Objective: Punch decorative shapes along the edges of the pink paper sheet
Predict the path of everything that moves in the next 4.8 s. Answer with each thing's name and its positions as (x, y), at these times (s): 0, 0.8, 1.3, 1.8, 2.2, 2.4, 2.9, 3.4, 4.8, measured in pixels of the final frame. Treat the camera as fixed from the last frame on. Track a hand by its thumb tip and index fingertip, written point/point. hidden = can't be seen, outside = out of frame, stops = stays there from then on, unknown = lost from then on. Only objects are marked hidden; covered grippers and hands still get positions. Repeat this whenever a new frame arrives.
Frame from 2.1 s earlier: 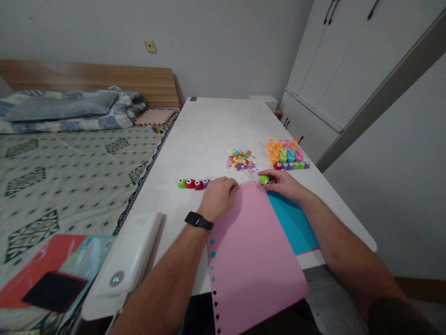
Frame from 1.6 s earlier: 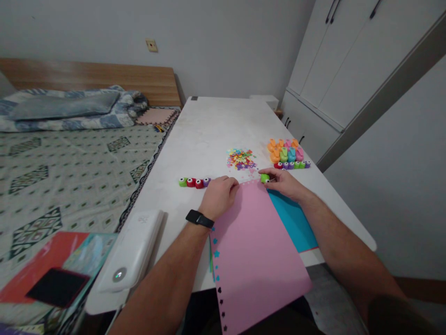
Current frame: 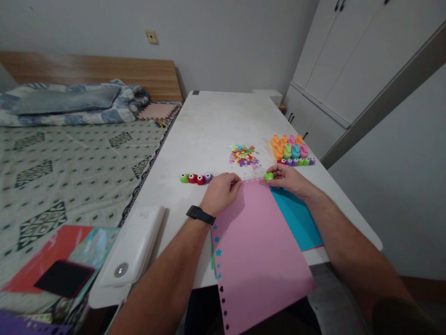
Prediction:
green craft punch: (269, 176) (269, 177) (270, 176) (269, 177) (269, 176) (269, 176) (269, 176) (270, 176) (277, 166)
right hand: (267, 184)/(268, 174) (266, 184)/(267, 174) (266, 184)/(267, 175) (266, 184)/(267, 175) (265, 183)/(266, 175) (265, 184)/(266, 175) (264, 184)/(267, 175) (264, 183)/(267, 176) (279, 157)/(274, 168)

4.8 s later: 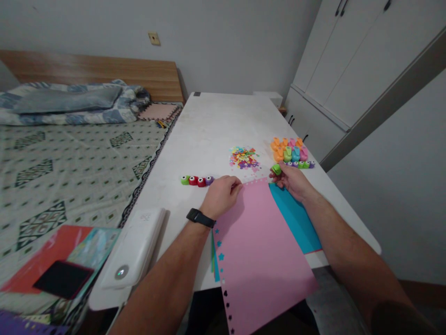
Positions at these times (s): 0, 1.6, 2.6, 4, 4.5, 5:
pink paper sheet: (261, 253) (260, 255) (260, 254) (260, 256) (258, 262) (256, 268)
green craft punch: (277, 169) (284, 165) (294, 173) hidden (289, 175) (289, 175)
green craft punch: (185, 181) (185, 181) (185, 181) (185, 181) (184, 181) (184, 156)
right hand: (279, 160)/(274, 171) (278, 165)/(282, 161) (296, 177)/(293, 167) (259, 164)/(258, 158) (184, 184)/(184, 176) (183, 157)/(187, 153)

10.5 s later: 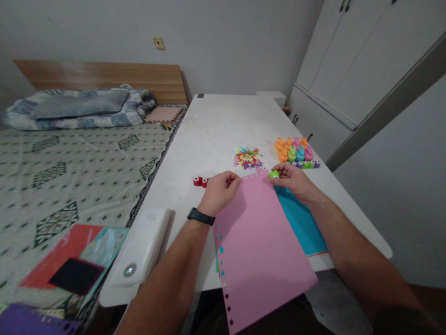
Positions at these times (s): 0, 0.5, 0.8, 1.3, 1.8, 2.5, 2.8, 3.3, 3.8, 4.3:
pink paper sheet: (261, 247) (261, 246) (260, 245) (263, 244) (268, 233) (274, 237) (273, 246) (270, 249) stops
green craft punch: (275, 175) (272, 176) (271, 176) (273, 175) (282, 170) (278, 171) (263, 177) (259, 183) stops
left hand: (241, 179)/(240, 183) (242, 179)/(241, 184) (242, 179)/(241, 184) (240, 174)/(237, 179) (233, 167)/(234, 182) (240, 176)/(240, 190) (249, 187)/(248, 186) (251, 185)/(250, 190) stops
right hand: (270, 182)/(274, 171) (268, 183)/(272, 174) (268, 182)/(272, 173) (270, 181)/(273, 172) (279, 175)/(281, 166) (276, 178)/(277, 168) (261, 189)/(260, 175) (258, 195)/(255, 179) (256, 190)/(253, 179) (256, 190)/(252, 179)

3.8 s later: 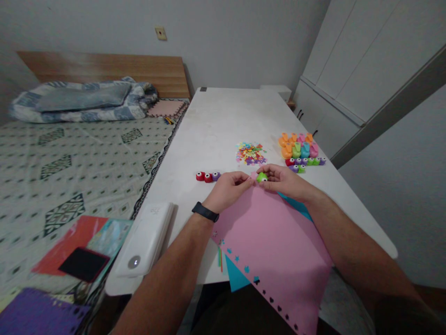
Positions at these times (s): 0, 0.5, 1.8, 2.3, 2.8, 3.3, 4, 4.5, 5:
green craft punch: (262, 178) (262, 178) (262, 178) (262, 179) (261, 178) (260, 180) (264, 170) (270, 166) (268, 166)
left hand: (255, 180)/(253, 186) (255, 180)/(253, 186) (256, 180)/(254, 187) (256, 181)/(253, 187) (261, 187)/(253, 188) (262, 188)/(254, 189) (253, 183)/(249, 189) stops
right hand: (260, 186)/(256, 175) (260, 186)/(256, 175) (259, 187)/(256, 177) (257, 187)/(255, 179) (258, 186)/(256, 177) (258, 188)/(255, 181) (262, 173)/(260, 166) (271, 158)/(266, 169) (268, 162)/(265, 166)

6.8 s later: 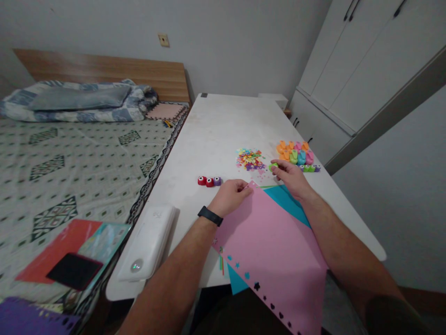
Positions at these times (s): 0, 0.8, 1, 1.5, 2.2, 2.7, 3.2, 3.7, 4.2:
pink paper sheet: (272, 250) (275, 251) (274, 251) (274, 251) (274, 251) (274, 253) (275, 257) (276, 261) (273, 251)
green craft punch: (273, 167) (306, 176) (305, 176) (304, 176) (304, 176) (304, 176) (304, 176) (304, 176) hidden
red craft punch: (201, 181) (201, 181) (201, 181) (201, 181) (201, 181) (201, 181) (201, 181) (200, 170) (258, 171)
right hand: (272, 167)/(271, 163) (306, 178)/(306, 172) (305, 177)/(305, 171) (306, 177)/(306, 171) (316, 171)/(317, 166) (277, 165)/(275, 159) (201, 178)/(202, 172) (199, 169)/(201, 169) (258, 172)/(256, 165)

